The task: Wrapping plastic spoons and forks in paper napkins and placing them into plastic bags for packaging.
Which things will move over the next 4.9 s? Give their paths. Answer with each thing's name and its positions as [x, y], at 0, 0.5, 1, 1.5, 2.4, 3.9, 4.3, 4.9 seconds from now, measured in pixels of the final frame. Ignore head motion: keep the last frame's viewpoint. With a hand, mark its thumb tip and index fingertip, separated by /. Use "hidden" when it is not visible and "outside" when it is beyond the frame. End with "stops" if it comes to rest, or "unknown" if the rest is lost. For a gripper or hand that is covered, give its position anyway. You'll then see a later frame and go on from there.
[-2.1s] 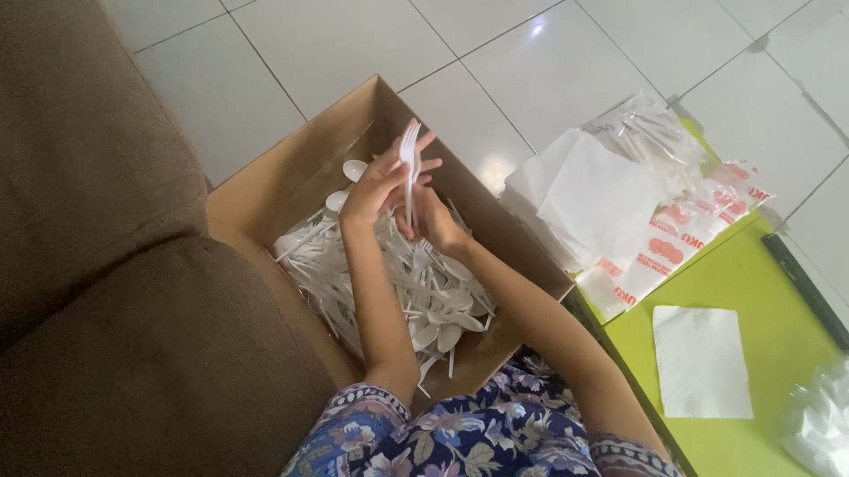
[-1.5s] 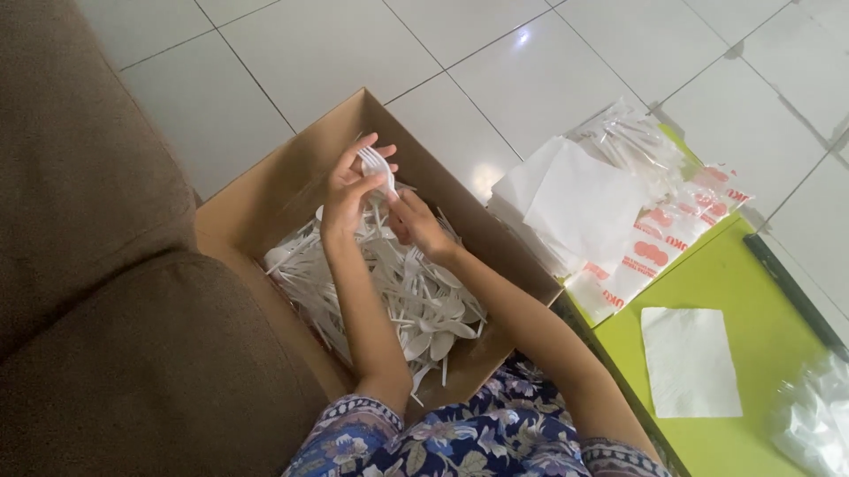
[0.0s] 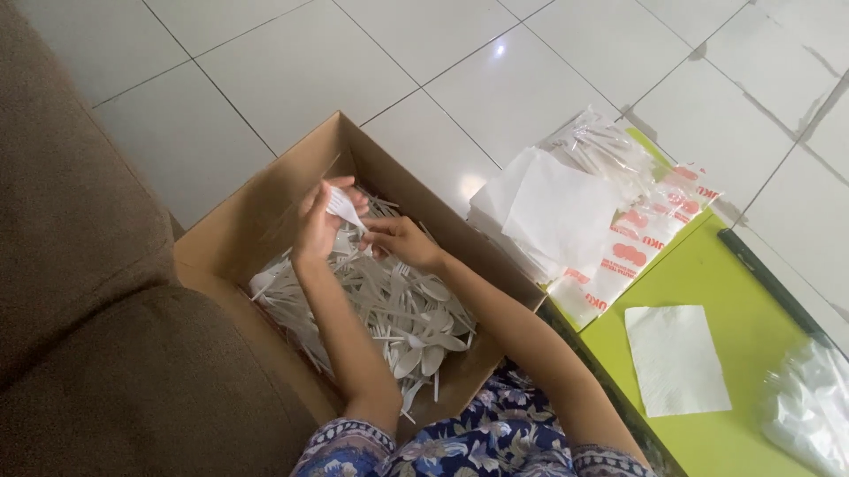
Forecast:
white plastic fork and spoon set: [350, 215] [343, 216] [508, 261] [656, 350] [631, 349] stops
left hand: [322, 179]/[348, 177] [292, 161]/[307, 194] [503, 186]/[505, 213] [662, 328]/[700, 332] [609, 321]/[610, 331] [600, 323]/[600, 325] [598, 316]/[600, 322] [604, 319]/[609, 326]
right hand: [367, 235]/[355, 218] [384, 237]/[369, 224] [522, 294]/[515, 278] [659, 374]/[660, 356] [650, 380]/[652, 370] [661, 370]/[666, 366] [676, 380]/[673, 366] [690, 396]/[677, 369]

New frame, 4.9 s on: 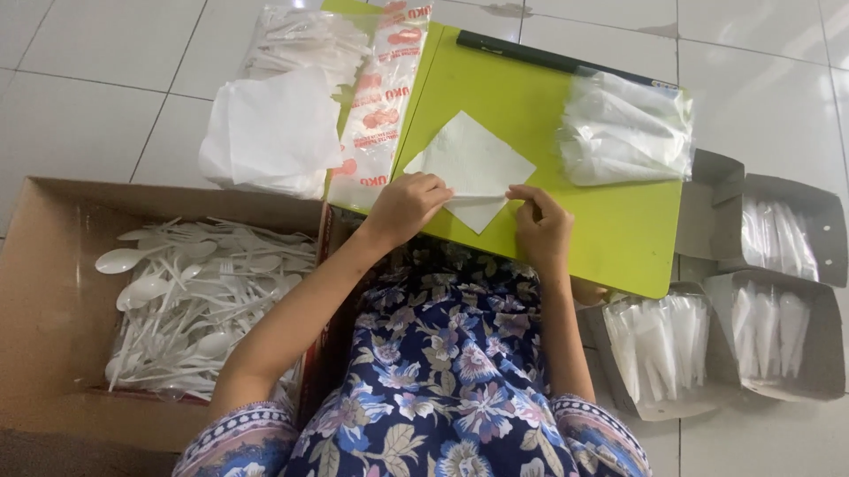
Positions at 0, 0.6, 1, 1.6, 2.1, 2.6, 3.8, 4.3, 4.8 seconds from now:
white plastic fork and spoon set: [471, 197] [472, 197] [473, 194] [477, 195] [463, 195] [459, 196] [455, 195] stops
white paper napkin: [470, 168] [470, 168] [470, 168] [470, 168] [462, 163] [461, 156] [452, 161] [461, 157] [462, 158]
left hand: [441, 194]/[448, 197] [447, 198]/[447, 200] [448, 196]/[448, 199] [452, 194]/[454, 197] [449, 193]/[449, 199] [440, 201]/[456, 195] [447, 193]/[445, 188] [441, 190]/[452, 185] [424, 199]/[446, 184]
right hand: [534, 207]/[511, 192] [532, 209]/[510, 194] [535, 206]/[513, 190] [539, 204]/[518, 190] [456, 229]/[471, 185] [479, 209]/[462, 200] [473, 188]/[468, 161] [468, 199]/[467, 187] [480, 205]/[468, 185]

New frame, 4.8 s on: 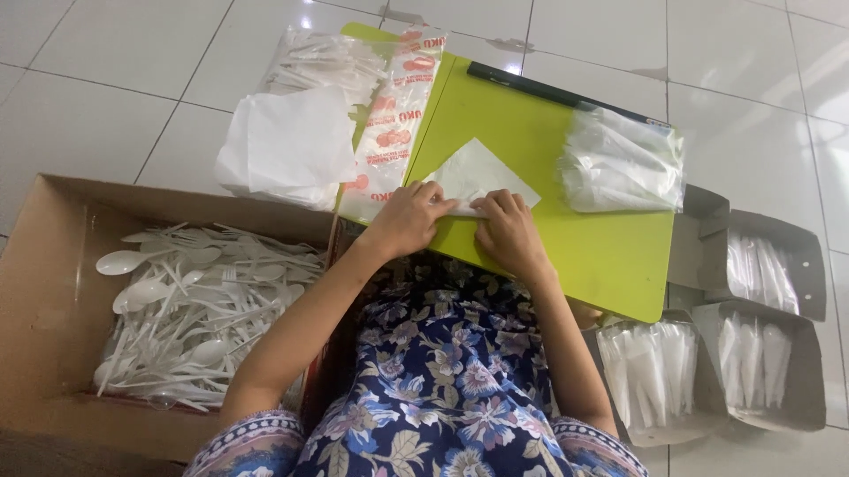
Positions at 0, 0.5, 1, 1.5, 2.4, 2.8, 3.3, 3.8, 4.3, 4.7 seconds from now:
white plastic fork and spoon set: [462, 209] [461, 210] [463, 215] [466, 205] [472, 204] [473, 203] stops
white paper napkin: [478, 182] [474, 183] [476, 193] [481, 186] [484, 194] stops
left hand: [432, 218]/[454, 204] [437, 215]/[452, 207] [443, 211]/[448, 204] [449, 206]/[449, 191] [434, 200]/[439, 185] [425, 202]/[442, 192] [437, 192]/[438, 188] [437, 203]/[442, 186] [441, 192]/[442, 185] [443, 204]/[444, 186]
right hand: [487, 227]/[477, 207] [496, 226]/[479, 213] [493, 227]/[487, 218] [500, 225]/[490, 203] [515, 218]/[512, 215] [520, 219]/[516, 210] [523, 215]/[522, 213] [527, 216]/[526, 207] stops

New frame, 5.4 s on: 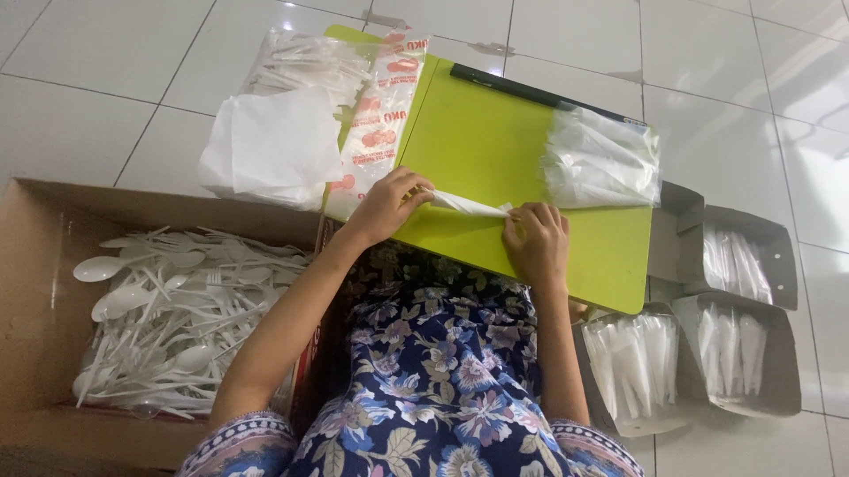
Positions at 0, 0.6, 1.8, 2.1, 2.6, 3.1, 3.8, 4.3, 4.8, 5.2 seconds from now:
white plastic fork and spoon set: [464, 205] [463, 207] [469, 216] [477, 219] [475, 209] [477, 214] [471, 211] [543, 177] stops
white paper napkin: [468, 205] [467, 207] [474, 216] [482, 219] [479, 209] [479, 214] [473, 211] [543, 179] stops
left hand: [431, 194]/[431, 188] [438, 195]/[433, 196] [451, 207]/[447, 204] [459, 238]/[457, 216] [462, 226]/[456, 203] [461, 217]/[446, 215] [451, 194]/[448, 191] [366, 220]/[366, 208] [351, 211]/[359, 209] [350, 202]/[356, 195]

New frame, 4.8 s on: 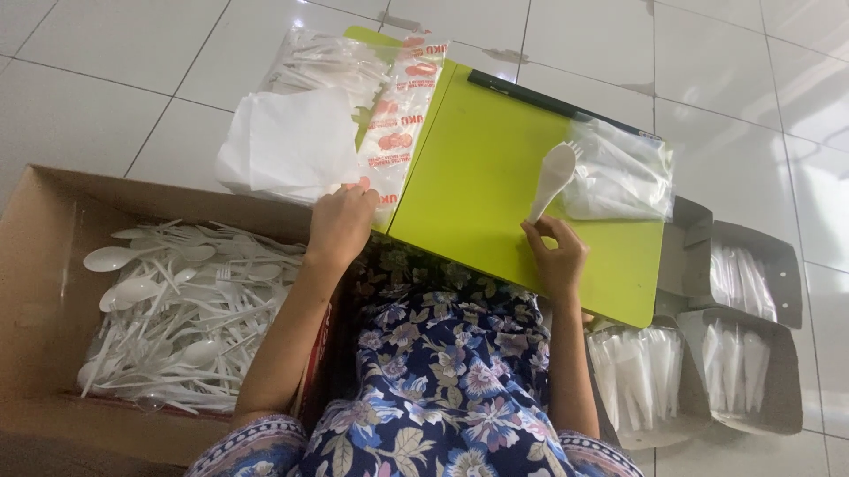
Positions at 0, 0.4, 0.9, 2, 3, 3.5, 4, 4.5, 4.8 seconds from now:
white plastic fork and spoon set: [552, 180] [554, 183] [566, 179] [559, 187] [578, 187] [580, 186] [582, 187] [567, 189] [563, 203]
white paper napkin: [550, 184] [552, 186] [565, 181] [558, 188] [577, 189] [579, 188] [580, 188] [565, 190] [562, 204]
small clear plastic bag: hidden hidden [427, 254] [466, 280] stops
left hand: [361, 208]/[370, 206] [362, 199]/[368, 193] [418, 240]/[427, 206] [497, 228]/[493, 223] [496, 243]/[502, 241] [502, 241]/[506, 212] [506, 239]/[510, 210] [502, 237]/[508, 209] [509, 232]/[510, 201]
right hand: [525, 225]/[533, 221] [519, 233]/[527, 227] [522, 232]/[528, 224] [508, 230]/[513, 228] [514, 226]/[519, 222] [517, 227]/[521, 223] [514, 226]/[519, 222] [504, 229]/[512, 226] [498, 235]/[504, 227]

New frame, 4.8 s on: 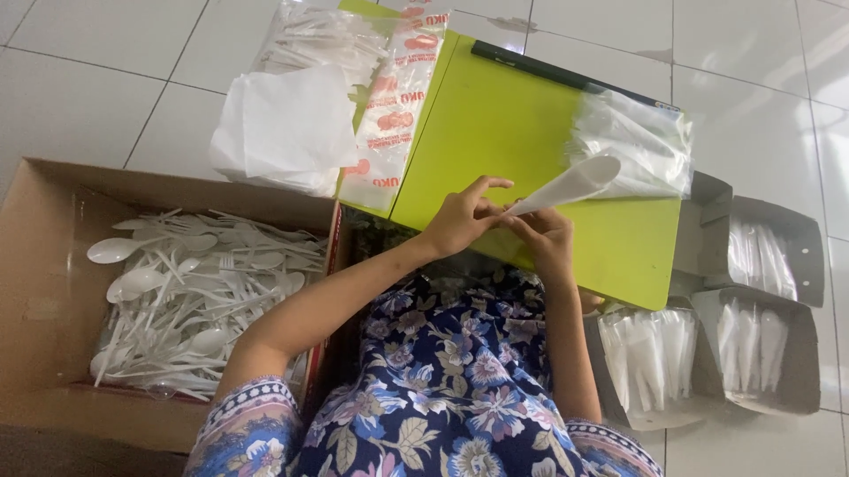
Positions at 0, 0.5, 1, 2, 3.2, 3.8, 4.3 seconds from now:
white plastic fork and spoon set: [565, 187] [557, 200] [539, 216] [490, 240] [478, 228] [473, 229] [475, 237]
white paper napkin: [564, 188] [557, 200] [539, 216] [490, 240] [478, 228] [473, 229] [475, 237]
small clear plastic bag: [468, 262] [470, 263] [471, 263] [481, 257] [485, 245] stops
left hand: [509, 219]/[510, 186] [511, 228]/[513, 188] [507, 244]/[518, 196] [516, 233]/[510, 195] [493, 178]/[476, 153] stops
right hand: [498, 223]/[504, 213] [515, 213]/[521, 205] [584, 202]/[587, 186] [521, 207]/[519, 194] [482, 178]/[484, 178] [479, 190]/[477, 182] [478, 198]/[473, 183]

